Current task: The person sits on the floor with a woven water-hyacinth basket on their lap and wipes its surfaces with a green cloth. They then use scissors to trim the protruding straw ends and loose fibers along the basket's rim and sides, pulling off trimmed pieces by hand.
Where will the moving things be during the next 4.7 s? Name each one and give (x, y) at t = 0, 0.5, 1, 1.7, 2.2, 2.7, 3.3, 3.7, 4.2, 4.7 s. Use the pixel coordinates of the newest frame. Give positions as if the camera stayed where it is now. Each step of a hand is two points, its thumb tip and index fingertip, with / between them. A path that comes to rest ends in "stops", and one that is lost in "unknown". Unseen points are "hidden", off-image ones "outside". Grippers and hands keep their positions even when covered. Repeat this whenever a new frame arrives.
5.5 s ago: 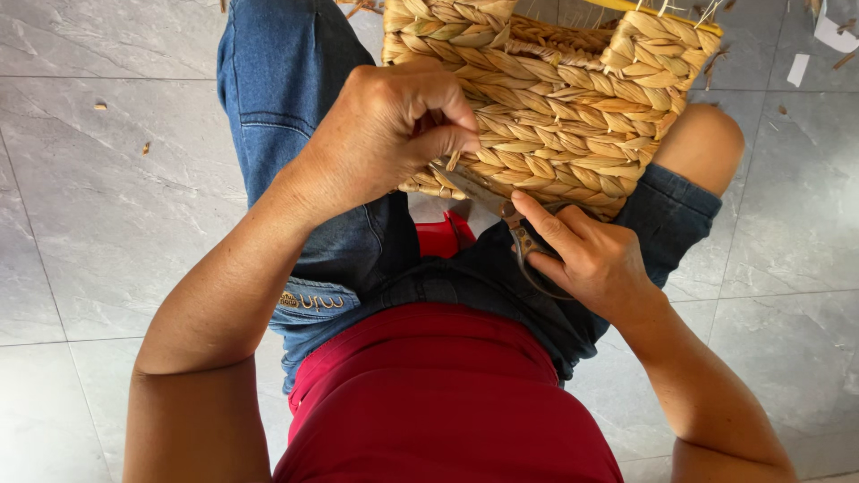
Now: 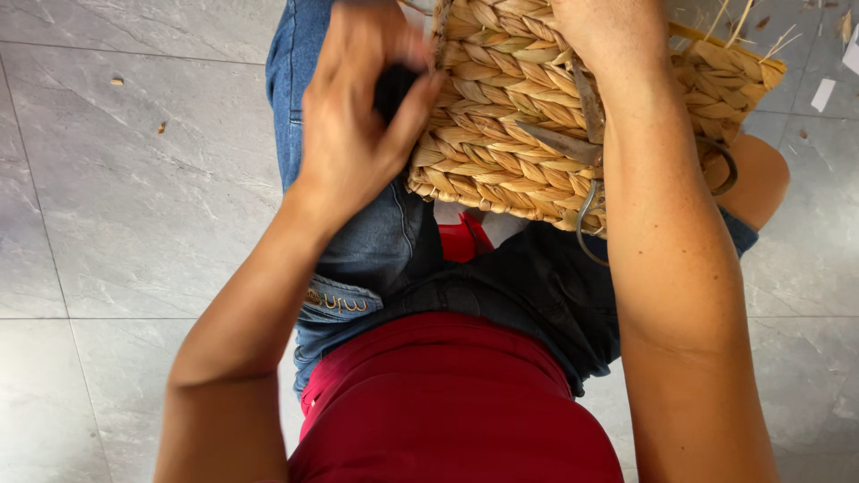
woven water-hyacinth basket: hidden (571, 109) (577, 101) (587, 88) (575, 85) (575, 85) (564, 97) stops
metal scissors: (595, 156) (595, 156) (595, 156) (587, 188) (584, 175) (626, 185) (632, 67) (616, 43) (616, 38) (619, 35)
left hand: (424, 89)/(413, 68) (425, 192)/(422, 183) (411, 79)/(404, 53) (514, 20)/(497, 41) (478, 111)/(479, 121) outside outside outside outside outside

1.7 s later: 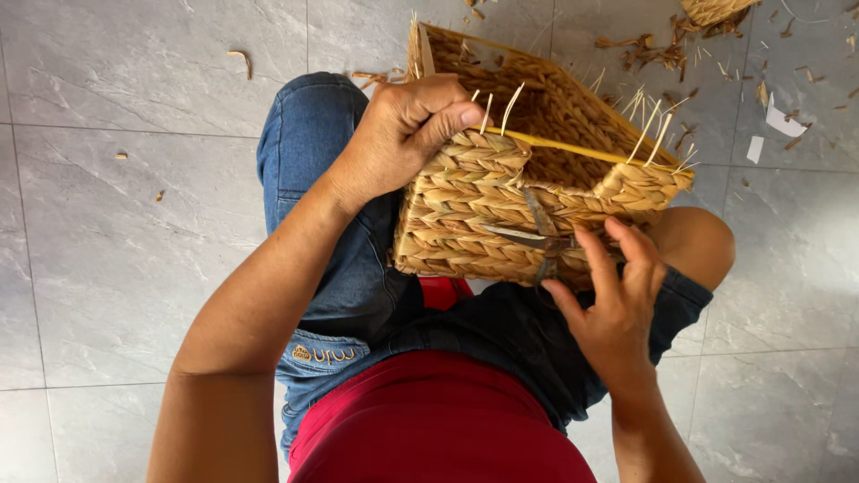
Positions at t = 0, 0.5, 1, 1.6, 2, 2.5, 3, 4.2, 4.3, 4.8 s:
woven water-hyacinth basket: (537, 168) (526, 165) (526, 165) (519, 174) (514, 178) (515, 180) (519, 175) (527, 158) stops
metal scissors: (550, 246) (547, 233) (584, 243) (573, 148) (557, 131) (557, 126) (560, 124) (498, 200) (493, 193) (467, 200)
left hand: (473, 113)/(462, 127) (439, 201)/(443, 205) outside (477, 92)/(470, 64) (510, 85)/(510, 75) (510, 81)/(511, 72) (489, 67)/(472, 67) (464, 121)/(459, 118) (462, 125)/(457, 121) (460, 129)/(440, 128)
right hand: (549, 280)/(582, 235) (557, 263)/(570, 228) (582, 287)/(604, 234) (584, 225)/(588, 147) (571, 197)/(561, 117) (576, 183)/(555, 110) (578, 175)/(558, 108) (517, 211)/(514, 182) (517, 211)/(508, 180) (507, 218)/(492, 192)

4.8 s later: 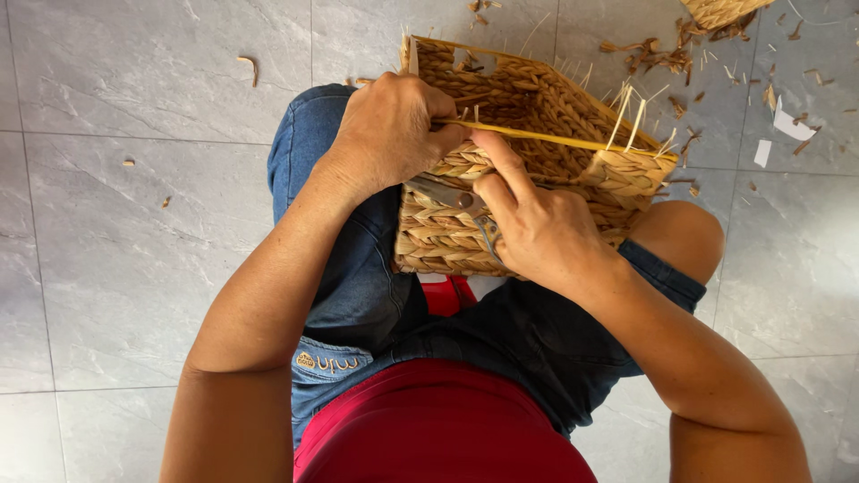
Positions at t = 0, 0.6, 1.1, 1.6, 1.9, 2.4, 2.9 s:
woven water-hyacinth basket: (526, 161) (521, 170) (508, 173) (499, 166) (501, 169) (504, 167) (511, 170)
metal scissors: (470, 203) (636, 220) (649, 235) (687, 238) (668, 234) (635, 195) (630, 189)
left hand: (463, 133)/(444, 131) (466, 108)/(446, 124) (459, 79)/(418, 106) (450, 67)/(427, 76) (517, 77)/(504, 71) (605, 118)/(597, 112) (614, 123)/(601, 119)
right hand: (510, 221)/(495, 194) (614, 247)/(638, 213) (621, 244)/(636, 217) (646, 262)/(674, 221) (635, 274)/(667, 216) (612, 236)/(646, 177) (651, 220)/(641, 167)

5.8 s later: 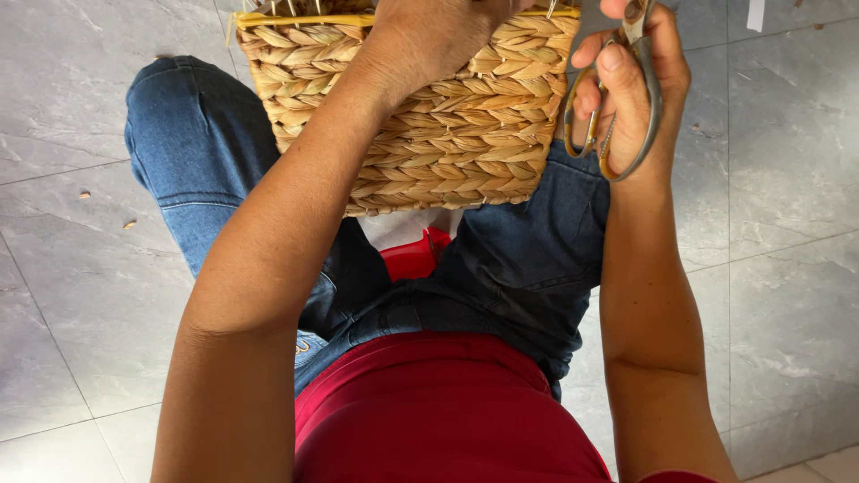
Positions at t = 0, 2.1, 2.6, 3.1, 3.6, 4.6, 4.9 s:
metal scissors: (634, 24) (557, 99) (557, 107) (545, 86) (542, 80) (695, 41) (697, 40)
right hand: (613, 48)/(614, 19) (564, 101)/(565, 85) (559, 125)/(566, 89) (550, 118)/(554, 66) (546, 98)/(528, 35) (648, 79)/(659, 47) (668, 79)/(666, 45)

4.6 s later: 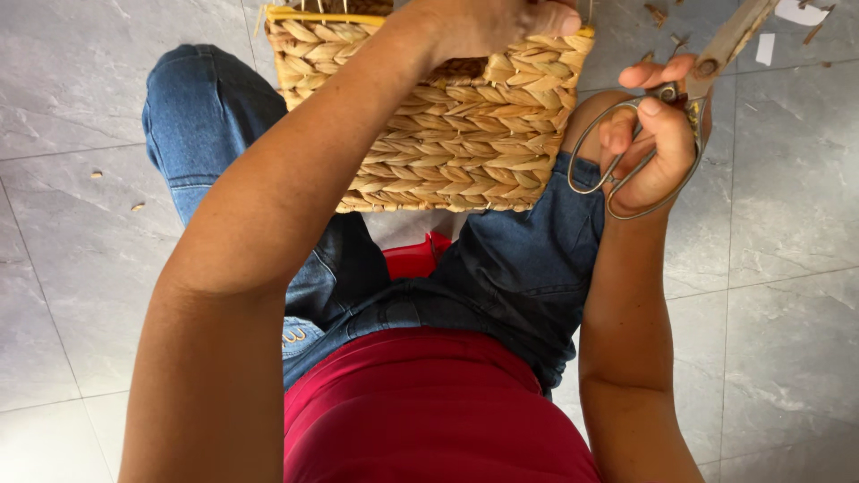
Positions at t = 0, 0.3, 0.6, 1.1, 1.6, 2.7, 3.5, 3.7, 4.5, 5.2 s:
woven water-hyacinth basket: (429, 91) (429, 89) (429, 92) (429, 88) (434, 89) (434, 89) (418, 101) (412, 102) (417, 97) (419, 95)
metal scissors: (702, 74) (703, 73) (634, 170) (569, 166) (565, 167) (642, 121) (644, 141) (637, 143) (617, 132) (669, 130)
left hand: (564, 15)/(550, 17) (499, 37)/(490, 31) (464, 140)/(459, 126) (468, 133)/(462, 120) (466, 94)/(467, 94) unknown
right hand: (655, 106)/(667, 77) (674, 108)/(674, 76) (589, 211)/(625, 145) (560, 195)/(562, 144) (561, 196)/(560, 147) (592, 140)/(639, 105) (660, 170)/(658, 131) (662, 166)/(647, 131) (629, 134)/(618, 107) (634, 154)/(672, 112)

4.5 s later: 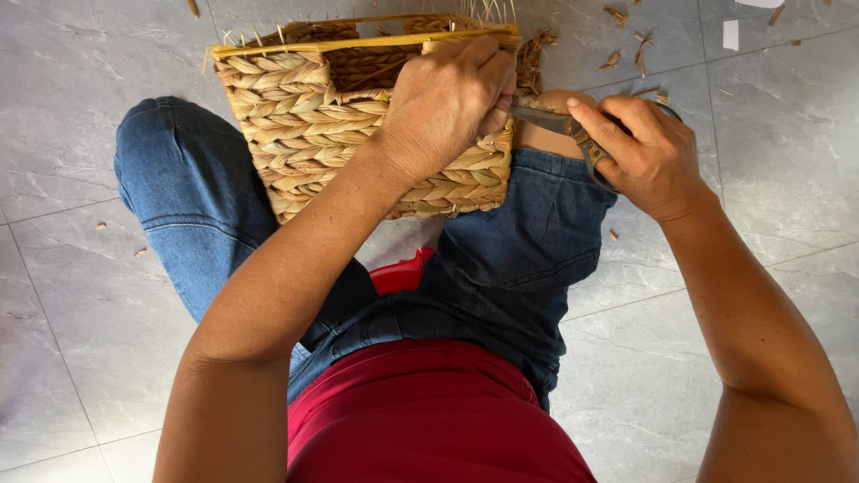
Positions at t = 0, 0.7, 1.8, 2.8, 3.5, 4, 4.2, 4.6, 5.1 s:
woven water-hyacinth basket: (376, 118) (381, 116) (435, 85) (371, 82) (396, 116) (392, 115) (398, 108) (387, 108) (385, 60)
metal scissors: (577, 129) (627, 120) (739, 71) (538, 56) (565, 67) (546, 54) (546, 64) (540, 73) (721, 38)
left hand: (496, 95)/(493, 87) (484, 28)/(441, 50) outside/(225, 14) (159, 9)/(192, 41) (197, 56)/(235, 79) (176, 71)/(205, 86) (162, 69)/(184, 68) (222, 123)/(245, 107) (11, 84)/outside
right hand: (591, 129)/(572, 105) (598, 148)/(626, 103) (697, 73)/(705, 71) (512, 61)/(517, 49) (539, 64)/(554, 53) (523, 58)/(537, 43) (524, 64)/(537, 47) (521, 51)/(531, 45) (687, 42)/(701, 19)

